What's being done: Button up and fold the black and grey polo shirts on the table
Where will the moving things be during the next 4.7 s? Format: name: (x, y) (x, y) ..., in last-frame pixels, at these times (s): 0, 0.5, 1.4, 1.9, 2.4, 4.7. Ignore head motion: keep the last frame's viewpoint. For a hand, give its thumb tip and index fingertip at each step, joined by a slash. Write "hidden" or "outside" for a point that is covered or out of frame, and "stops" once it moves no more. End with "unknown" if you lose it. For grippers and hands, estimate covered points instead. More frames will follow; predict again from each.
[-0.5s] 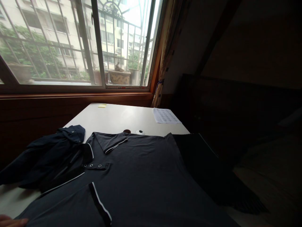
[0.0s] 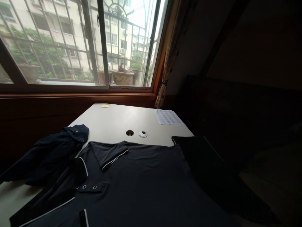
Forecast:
grey polo shirt: hidden (138, 174) (132, 173) (128, 174) (128, 174) (130, 165)

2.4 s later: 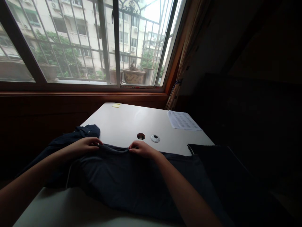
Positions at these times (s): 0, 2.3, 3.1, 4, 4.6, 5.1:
grey polo shirt: (142, 185) (143, 175) (135, 181) (138, 192) stops
left hand: (101, 147)/(102, 145) (62, 177)/(66, 162) (101, 178)/(106, 162) (132, 156)/(134, 154) (135, 154)/(133, 156) (135, 154)/(132, 156)
right hand: (130, 151)/(130, 151) (123, 218)/(116, 192) (156, 182)/(150, 172) (190, 164)/(191, 163) (192, 158)/(193, 156) (188, 156)/(184, 151)

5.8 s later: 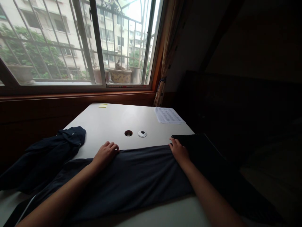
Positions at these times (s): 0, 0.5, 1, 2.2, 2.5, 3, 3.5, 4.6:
left hand: (119, 150)/(118, 151) (123, 170)/(130, 161) (105, 189)/(113, 171) (105, 151)/(108, 143) (95, 153)/(96, 150) (86, 154)/(82, 158) (82, 153)/(76, 158) (90, 159)/(96, 149)
right hand: (170, 144)/(170, 140) (150, 171)/(146, 158) (172, 191)/(167, 173) (164, 153)/(166, 143) (165, 152)/(167, 143) (166, 154)/(164, 146) (165, 155)/(166, 145) (159, 163)/(159, 150)

